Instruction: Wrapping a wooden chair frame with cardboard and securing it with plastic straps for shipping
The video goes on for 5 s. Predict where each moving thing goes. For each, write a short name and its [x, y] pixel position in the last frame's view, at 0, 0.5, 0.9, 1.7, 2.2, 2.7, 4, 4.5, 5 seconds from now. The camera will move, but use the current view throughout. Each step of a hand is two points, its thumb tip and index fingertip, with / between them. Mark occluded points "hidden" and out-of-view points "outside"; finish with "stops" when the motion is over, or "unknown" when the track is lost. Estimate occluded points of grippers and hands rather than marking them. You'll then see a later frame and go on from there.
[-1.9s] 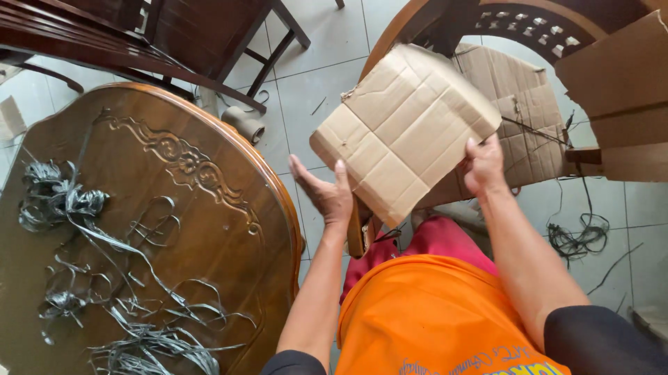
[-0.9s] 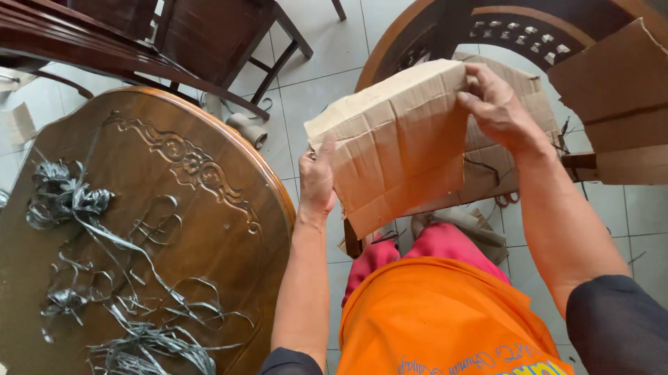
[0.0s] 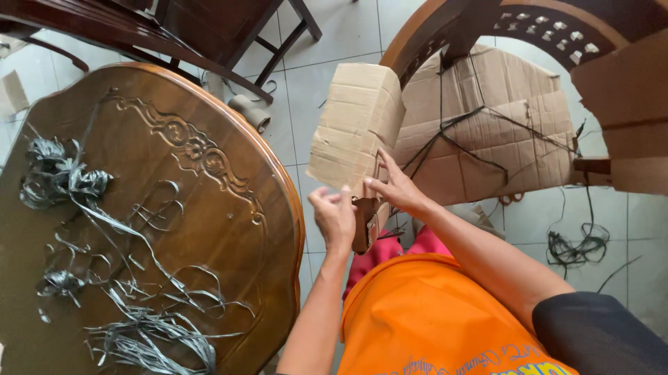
creased brown cardboard sheet: [357, 127] [374, 137] [369, 155] [370, 152] [371, 148] [368, 142] [366, 136] stops
grey plastic strap: hidden hidden hidden hidden hidden hidden [184, 270] [181, 302] [209, 240]
left hand: [348, 184]/[327, 185] [374, 179]/[356, 177] [371, 191]/[354, 188] [365, 201]/[355, 199] [369, 199]/[357, 200] [379, 199]/[345, 181] [240, 279]/[219, 280] [227, 283]/[228, 286] [220, 276]/[205, 272]
right hand: [364, 177]/[377, 145] [369, 204]/[373, 170] [387, 205]/[380, 184] [347, 194]/[376, 164] [348, 192]/[378, 163] [351, 181]/[378, 156] [275, 257]/[263, 252] [225, 272]/[231, 268] [258, 209]/[257, 219]

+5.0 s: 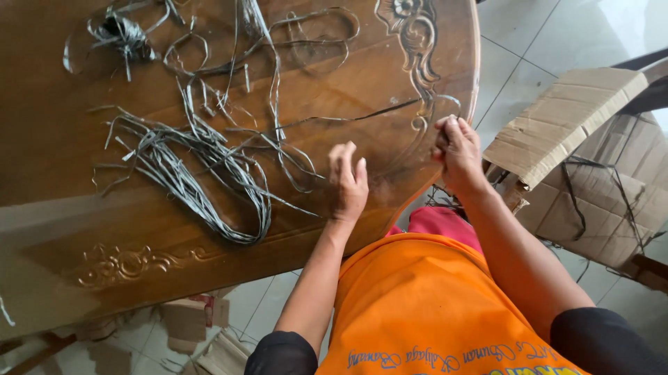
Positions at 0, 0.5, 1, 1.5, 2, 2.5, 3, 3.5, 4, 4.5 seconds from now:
creased brown cardboard sheet: [558, 122] [558, 122] [558, 122] [576, 139] [584, 122] [552, 144] [552, 144] [552, 144] [588, 122] [584, 128]
grey plastic strap: [360, 116] [438, 136] [555, 146] [554, 154] [547, 142] [536, 153] [515, 181] [525, 163] [573, 110] [607, 117]
left hand: [362, 160]/[354, 145] [430, 137]/[425, 143] [563, 138]/[554, 131] [587, 149]/[571, 110] [573, 139]/[572, 113] [535, 122]/[529, 124] [492, 135]/[489, 143] [503, 112]/[504, 123] [567, 98]/[565, 116] [598, 98]/[591, 111]
right hand: [449, 119]/[438, 128] [546, 154]/[525, 166] [632, 184]/[611, 187] [600, 189]/[587, 191] [587, 148]/[567, 153] [573, 107]/[541, 120] [560, 108]/[539, 113] [566, 139]/[553, 133] [568, 133]/[585, 114] [639, 120]/[636, 118]

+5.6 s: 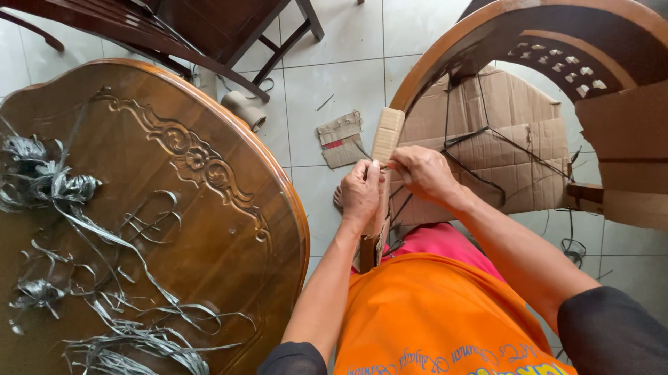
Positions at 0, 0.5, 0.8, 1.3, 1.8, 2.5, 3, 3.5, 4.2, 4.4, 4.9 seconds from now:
grey plastic strap: [381, 167] [378, 164] [379, 166] [384, 168] [382, 173] [384, 180] [382, 177] [379, 160] [370, 157] stops
left hand: [378, 162]/[383, 172] [376, 163]/[377, 161] [375, 161]/[378, 159] [369, 158]/[372, 157] [366, 161]/[369, 159] [372, 157]/[375, 158] [372, 153]/[375, 154] [363, 141]/[364, 142] [367, 151]/[369, 152] [374, 154]/[375, 154] [367, 155]/[369, 161]
right hand: [389, 164]/[397, 166] [383, 177]/[380, 147] [384, 173]/[380, 152] [408, 177]/[411, 175] [402, 166]/[400, 170] [389, 164]/[389, 166] [386, 164]/[386, 161] [402, 162]/[406, 143] [378, 161]/[384, 161] [382, 152]/[387, 160] [384, 146]/[380, 139]

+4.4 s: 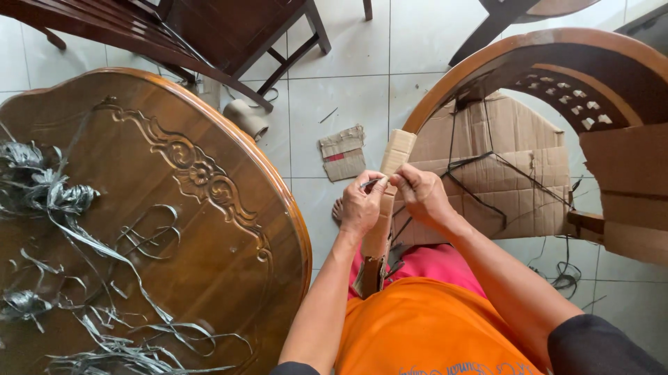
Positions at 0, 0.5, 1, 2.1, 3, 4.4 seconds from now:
grey plastic strap: [380, 182] [382, 184] [374, 180] [374, 180] [381, 190] [385, 199]
left hand: [385, 179]/[385, 179] [376, 179]/[378, 184] [376, 178]/[378, 179] [372, 178]/[370, 181] [373, 181]/[372, 189] [364, 187]/[366, 193]
right hand: [393, 177]/[398, 185] [395, 171]/[392, 165] [382, 188]/[385, 189] [383, 194]/[379, 165] [393, 196]/[391, 190] [409, 183]/[413, 194]

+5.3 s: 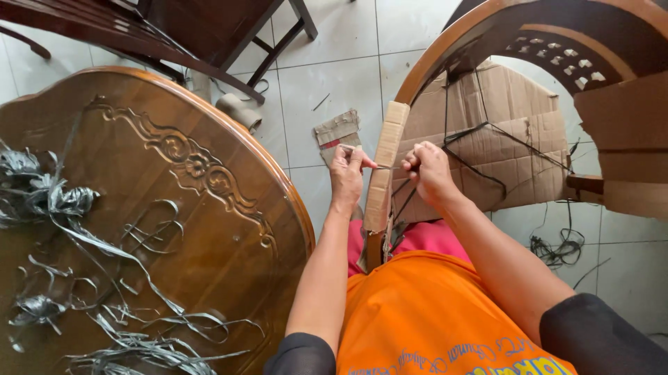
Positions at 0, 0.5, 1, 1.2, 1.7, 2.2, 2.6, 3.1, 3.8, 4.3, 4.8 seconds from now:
grey plastic strap: [383, 167] [382, 155] [386, 152] [382, 148] [377, 152] [375, 151] [376, 154] [376, 156] [372, 167] [375, 164] [381, 165]
left hand: [360, 148]/[360, 154] [386, 156]/[391, 157] [387, 160]/[390, 162] [383, 157]/[385, 166] [376, 151]/[384, 155] [374, 150]/[380, 151] [369, 166]/[355, 138] [370, 169]/[353, 142] [368, 166]/[367, 160] [373, 169]/[371, 164] [361, 168]/[359, 171]
right hand: [414, 148]/[417, 158] [378, 141]/[384, 152] [382, 129]/[383, 143] [386, 136]/[379, 130] [390, 142]/[393, 148] [378, 165]/[380, 157] [378, 162]/[385, 162] [375, 161]/[382, 158] [377, 166]/[379, 167] [375, 165]/[379, 165] [403, 168]/[406, 171]

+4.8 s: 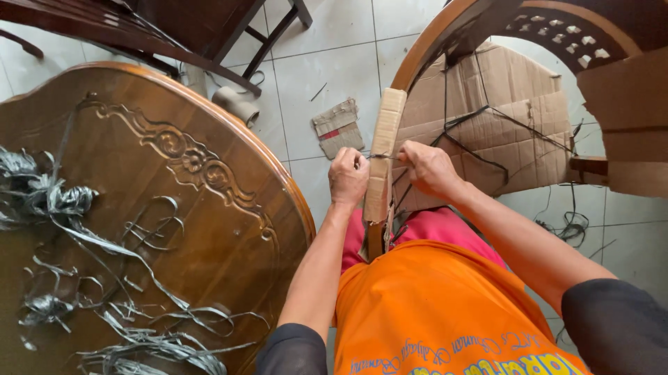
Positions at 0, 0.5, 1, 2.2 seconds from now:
creased brown cardboard sheet: [383, 154] [383, 154] [389, 149] [407, 164]
grey plastic strap: [380, 156] [378, 159] [385, 155] [386, 173]
left hand: [359, 160]/[358, 164] [359, 157]/[356, 160] [391, 175]/[365, 153] [384, 202]/[364, 195]
right hand: [401, 159]/[405, 161] [393, 137]/[390, 150] [422, 141]/[417, 136] [400, 140]/[397, 104]

